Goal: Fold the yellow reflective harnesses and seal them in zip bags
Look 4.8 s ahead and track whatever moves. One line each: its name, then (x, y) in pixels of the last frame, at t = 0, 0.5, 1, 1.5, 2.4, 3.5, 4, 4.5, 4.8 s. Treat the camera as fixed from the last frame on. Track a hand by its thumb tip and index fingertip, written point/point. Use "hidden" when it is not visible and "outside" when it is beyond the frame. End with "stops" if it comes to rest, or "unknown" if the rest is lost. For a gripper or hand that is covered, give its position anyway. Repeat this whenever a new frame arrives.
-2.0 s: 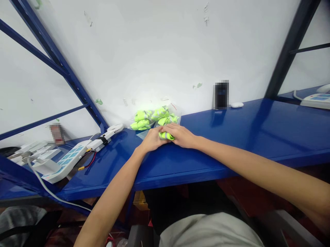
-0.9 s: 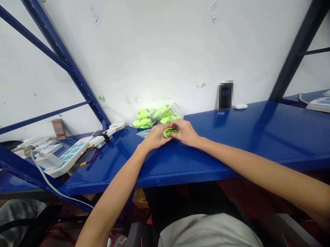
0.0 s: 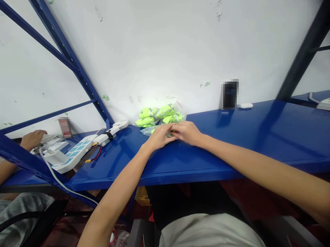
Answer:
yellow reflective harness: (154, 130) (153, 130) (167, 146) (168, 148) (168, 151) (170, 151) stops
clear zip bag: (153, 131) (153, 131) (168, 143) (168, 145) (168, 149) (170, 149) stops
left hand: (178, 136)/(178, 125) (179, 142)/(179, 117) (159, 116)/(163, 119) (171, 131)/(172, 133) (169, 131)/(166, 126) (171, 128)/(170, 131) (173, 129)/(172, 133) stops
right hand: (172, 132)/(169, 132) (169, 134)/(168, 139) (178, 120)/(175, 132) (174, 127)/(184, 131) (175, 130)/(181, 130) (177, 131)/(183, 137) (177, 133)/(178, 135) stops

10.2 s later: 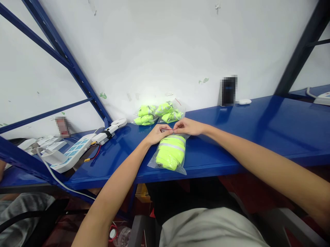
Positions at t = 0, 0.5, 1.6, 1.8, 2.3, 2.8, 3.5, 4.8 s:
yellow reflective harness: (171, 152) (172, 152) (180, 154) (178, 150) (162, 136) (161, 136) (159, 138) (158, 139)
clear zip bag: (170, 151) (172, 151) (179, 152) (177, 149) (163, 136) (165, 134) (163, 137) (162, 138)
left hand: (174, 132)/(172, 134) (174, 133)/(173, 135) (176, 132)/(175, 134) (174, 129)/(173, 132) (172, 122)/(170, 123) (171, 120)/(172, 122) (176, 132)/(166, 130) (178, 133)/(166, 133)
right hand: (175, 133)/(175, 135) (181, 133)/(185, 137) (196, 134)/(204, 139) (192, 137)/(199, 141) (174, 129)/(177, 136) (175, 127)/(177, 130) (176, 130)/(177, 134) (177, 130)/(177, 133)

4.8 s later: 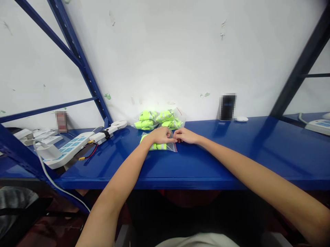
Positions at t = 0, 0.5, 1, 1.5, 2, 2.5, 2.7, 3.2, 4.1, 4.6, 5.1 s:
yellow reflective harness: (157, 145) (158, 144) (157, 145) (157, 146) (156, 145) (156, 145) (157, 144) (158, 143) (159, 140) (159, 139) (164, 138)
clear zip bag: (161, 145) (161, 144) (160, 145) (160, 145) (160, 145) (160, 145) (161, 144) (161, 143) (162, 139) (161, 139) (165, 137)
left hand: (177, 141)/(165, 140) (174, 139)/(167, 139) (171, 140)/(171, 141) (171, 140)/(171, 141) (171, 138)/(170, 141) (170, 138)/(168, 141) (171, 138)/(169, 140) (170, 135)/(168, 138) (156, 119)/(157, 123) (155, 130)/(146, 136) (159, 130)/(155, 135)
right hand: (176, 138)/(176, 142) (174, 138)/(175, 143) (173, 138)/(174, 143) (173, 140)/(175, 143) (174, 140)/(179, 143) (175, 141)/(178, 143) (173, 140)/(179, 141) (175, 139)/(179, 139) (171, 138)/(177, 143) (172, 140)/(168, 135) (176, 140)/(168, 132)

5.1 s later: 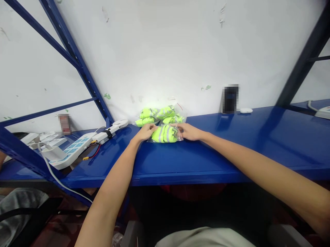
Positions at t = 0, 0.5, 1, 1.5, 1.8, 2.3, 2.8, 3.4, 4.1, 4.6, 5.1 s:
yellow reflective harness: (165, 134) (166, 133) (167, 135) (167, 138) (176, 137) (211, 121) (203, 114) stops
clear zip bag: (166, 134) (168, 133) (168, 134) (167, 136) (168, 135) (141, 134) (139, 135) (142, 139) (133, 136) stops
yellow reflective harness: (165, 112) (165, 112) (165, 112) (165, 112) (165, 112) (165, 112) (165, 112) (166, 112) (173, 135) (178, 133) (180, 133)
clear zip bag: (168, 110) (168, 110) (168, 110) (168, 110) (168, 110) (168, 110) (168, 110) (169, 111) (176, 134) (182, 133) (184, 133)
left hand: (159, 127)/(156, 132) (159, 127)/(157, 131) (161, 126)/(158, 131) (161, 128)/(158, 134) (163, 129)/(159, 135) (133, 129)/(131, 133) (133, 128)/(131, 129) (144, 138)/(139, 132) (158, 121)/(160, 122) (183, 125)/(181, 129) (182, 124)/(180, 127)
right hand: (177, 136)/(169, 128) (179, 136)/(173, 130) (181, 136)/(175, 134) (181, 133)/(168, 131) (187, 134)/(178, 133) (225, 116)/(209, 114) unknown

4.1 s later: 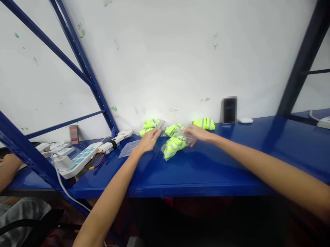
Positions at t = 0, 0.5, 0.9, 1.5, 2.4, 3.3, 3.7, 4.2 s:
yellow reflective harness: (174, 146) (179, 144) (181, 144) (180, 144) (180, 143) (180, 145) (181, 145) (196, 142)
clear zip bag: (176, 145) (183, 143) (184, 144) (182, 143) (183, 142) (184, 144) (184, 145) (178, 149)
left hand: (160, 132)/(162, 133) (184, 135)/(182, 139) (183, 135)/(181, 138) (182, 135)/(185, 135) (184, 135)/(186, 135) (177, 134)/(173, 144) (176, 132)/(175, 139) (179, 139)/(172, 146)
right hand: (181, 135)/(186, 138) (188, 140)/(192, 145) (191, 142)/(194, 146) (184, 136)/(189, 141) (189, 133)/(193, 136) (189, 148)/(189, 145) (191, 147)/(192, 143) (222, 122)/(226, 124)

